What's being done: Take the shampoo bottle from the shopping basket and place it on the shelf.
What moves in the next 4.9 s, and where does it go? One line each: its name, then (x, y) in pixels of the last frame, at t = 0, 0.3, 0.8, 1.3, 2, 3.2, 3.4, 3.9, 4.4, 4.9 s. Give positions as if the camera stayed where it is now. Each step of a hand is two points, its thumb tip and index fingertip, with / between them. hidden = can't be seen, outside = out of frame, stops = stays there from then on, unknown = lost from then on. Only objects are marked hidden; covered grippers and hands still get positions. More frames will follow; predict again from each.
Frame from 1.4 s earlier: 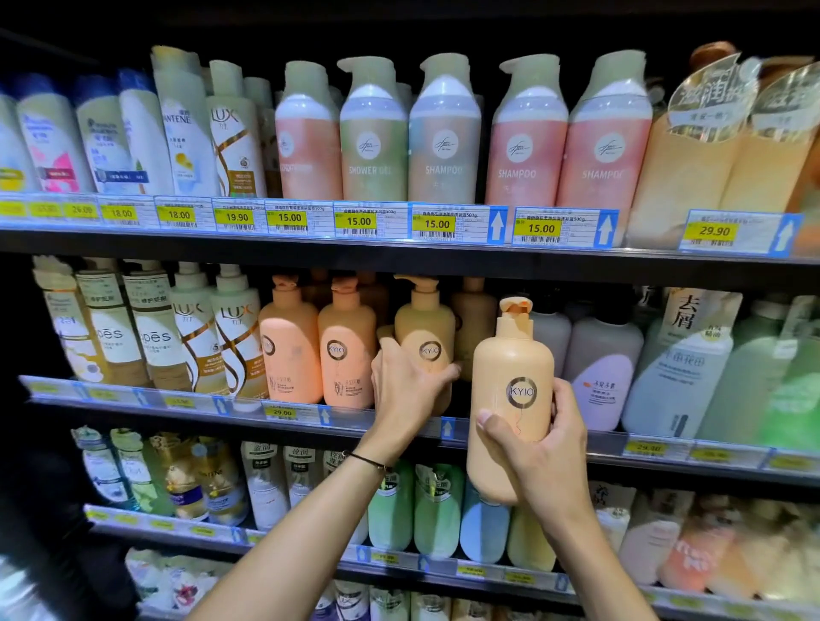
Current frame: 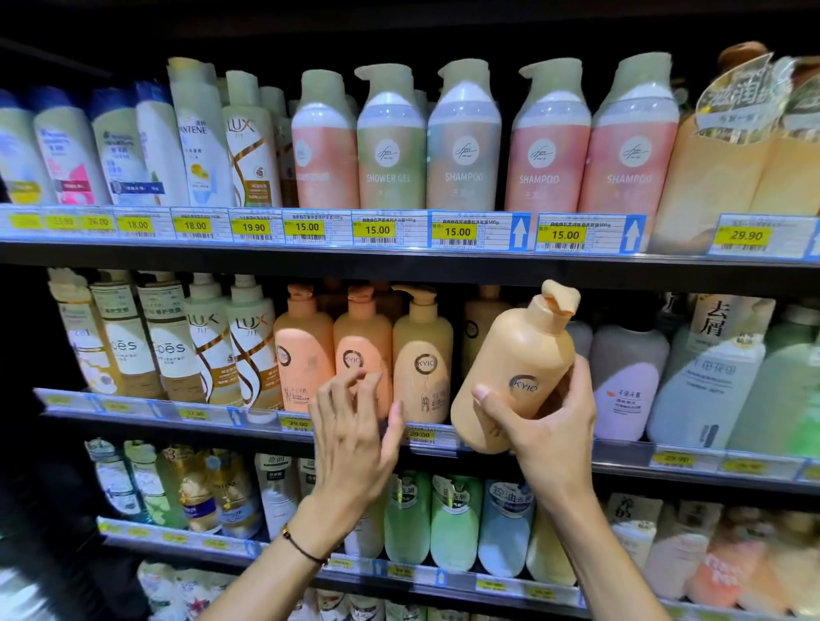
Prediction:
beige KYIO pump bottle: (515, 374) (501, 362) (487, 370) (485, 366) (482, 366) (491, 375) stops
left hand: (391, 402)/(371, 373) (372, 431)/(358, 412) (370, 432)/(357, 417) (371, 433)/(356, 416) (441, 357)/(406, 321) (321, 342)/(308, 323) (237, 303)/(232, 290) (122, 104)/(126, 90) (196, 76)/(200, 77) (188, 53)/(202, 67)
right hand: (479, 391)/(533, 351) (465, 378)/(521, 336) (451, 384)/(506, 377) (467, 395)/(511, 374) (460, 376)/(505, 362) (365, 347)/(373, 302) (280, 281)/(283, 244) (217, 114)/(224, 84) (235, 78)/(266, 92) (233, 69)/(237, 75)

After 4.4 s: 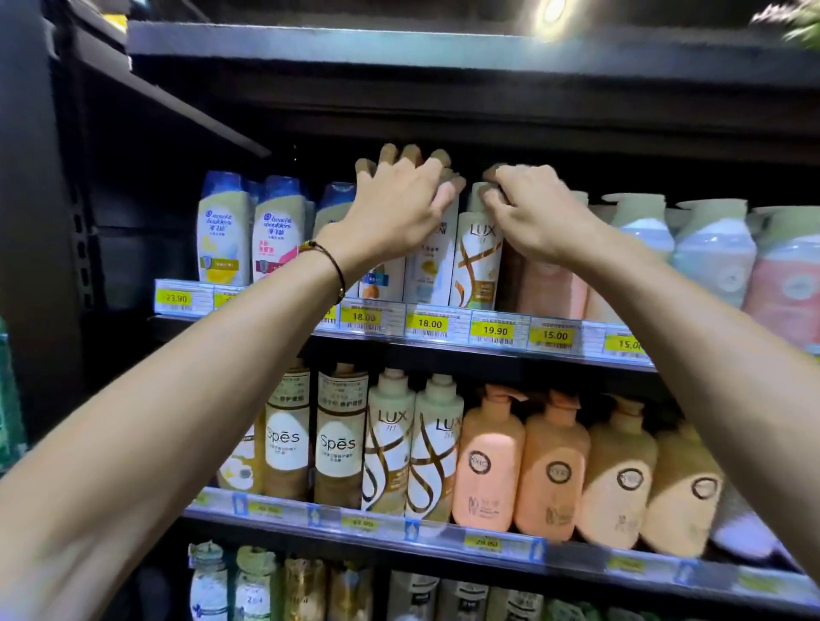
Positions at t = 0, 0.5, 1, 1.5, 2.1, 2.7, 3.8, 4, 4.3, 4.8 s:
left hand: (449, 183)/(431, 178) (450, 163)/(439, 172) (436, 154)/(432, 158) (336, 169)/(337, 166) (341, 174)/(343, 181) (324, 164)/(329, 180) (231, 178)/(241, 171) (233, 181)/(248, 175) (228, 180)/(245, 172) (226, 178)/(240, 164)
right hand: (489, 187)/(497, 198) (488, 180)/(478, 183) (474, 171)/(479, 157) (363, 171)/(376, 160) (368, 180)/(371, 183) (369, 175)/(364, 178) (260, 169)/(278, 168) (263, 173)/(280, 170) (255, 170)/(269, 166) (250, 165)/(273, 173)

